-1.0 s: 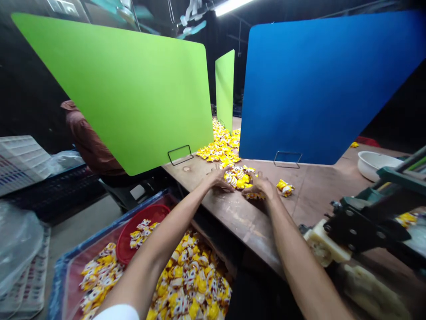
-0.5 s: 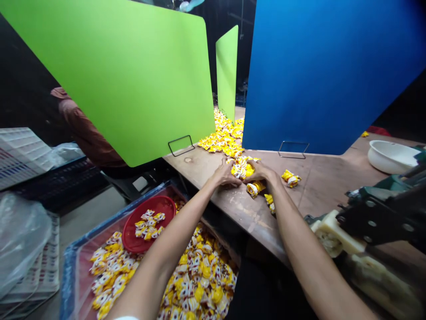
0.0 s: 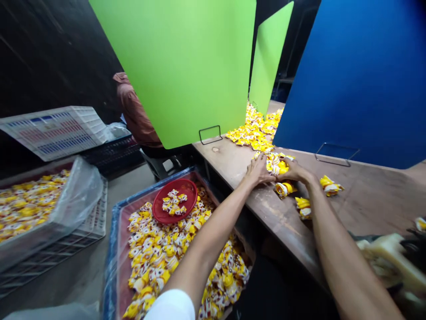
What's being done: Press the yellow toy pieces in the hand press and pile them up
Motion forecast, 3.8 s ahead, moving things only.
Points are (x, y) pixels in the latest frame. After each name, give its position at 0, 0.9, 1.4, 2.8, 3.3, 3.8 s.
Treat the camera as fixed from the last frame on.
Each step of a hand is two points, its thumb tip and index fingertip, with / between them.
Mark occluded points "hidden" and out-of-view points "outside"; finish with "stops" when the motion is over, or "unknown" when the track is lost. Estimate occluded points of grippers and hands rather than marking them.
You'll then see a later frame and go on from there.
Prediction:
bunch of yellow toy pieces: (275, 164) (170, 252) hidden hidden hidden hidden
bunch of yellow toy pieces: hidden hidden (289, 182) (302, 169) (301, 161) (284, 161)
left hand: (275, 180)/(270, 157) (168, 271)/(168, 244) unknown

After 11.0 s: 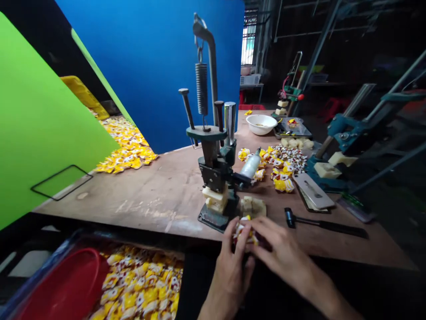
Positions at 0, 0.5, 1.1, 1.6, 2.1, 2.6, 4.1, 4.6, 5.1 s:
yellow and white toy piece: (244, 231) (209, 217) (215, 207) (216, 206) (216, 205) (222, 228) (161, 206) (151, 190) (151, 190)
yellow and white toy piece: hidden hidden hidden hidden hidden (278, 195) hidden (231, 220) (210, 210)
metal hand press lever: (208, 39) (208, 39) (208, 39) (193, 41) (163, 45) (208, 57) stops
left hand: (242, 252)/(243, 229) (215, 220)/(203, 213) (224, 209)/(210, 211) unknown
right hand: (252, 235)/(244, 217) (237, 231)/(233, 223) (247, 222)/(245, 213) unknown

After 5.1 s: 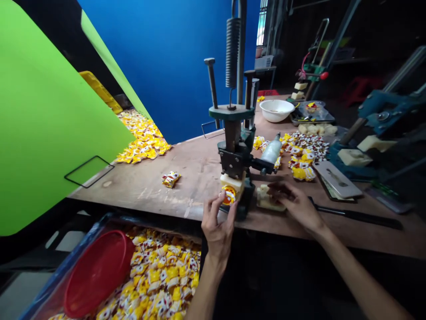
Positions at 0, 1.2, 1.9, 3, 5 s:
yellow and white toy piece: (228, 196) (226, 197) (275, 191) (272, 195) (272, 190)
metal hand press lever: (242, 14) outside (227, 40) stops
left hand: (235, 206)/(225, 198) (235, 196)/(223, 190) (268, 192)/(260, 196) (269, 200)/(259, 189) (268, 204)/(267, 190)
right hand: (272, 192)/(270, 188) (287, 95)/(248, 141) (275, 197)/(274, 186) (314, 144)/(314, 145) (322, 148)/(320, 147)

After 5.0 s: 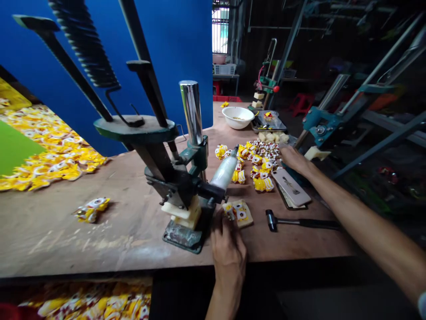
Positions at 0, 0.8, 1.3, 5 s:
yellow and white toy piece: (235, 212) (228, 216) (236, 216) (62, 227)
left hand: (231, 228)/(229, 211) (229, 223)/(229, 216) (224, 211)/(224, 209) (208, 297)/(180, 263)
right hand: (280, 158)/(277, 156) (235, 212)/(233, 213) (238, 227)/(231, 202) (266, 210)/(264, 197)

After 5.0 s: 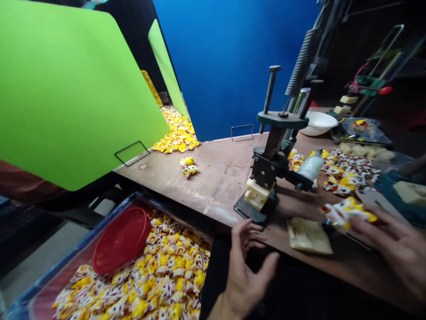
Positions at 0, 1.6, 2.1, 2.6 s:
yellow and white toy piece: (346, 214) (254, 198) stops
metal hand press lever: (326, 13) (326, 13) (325, 4) outside
left hand: (277, 254)/(255, 221) (254, 208)/(250, 194) unknown
right hand: (350, 215)/(345, 205) (331, 176)/(321, 173) unknown

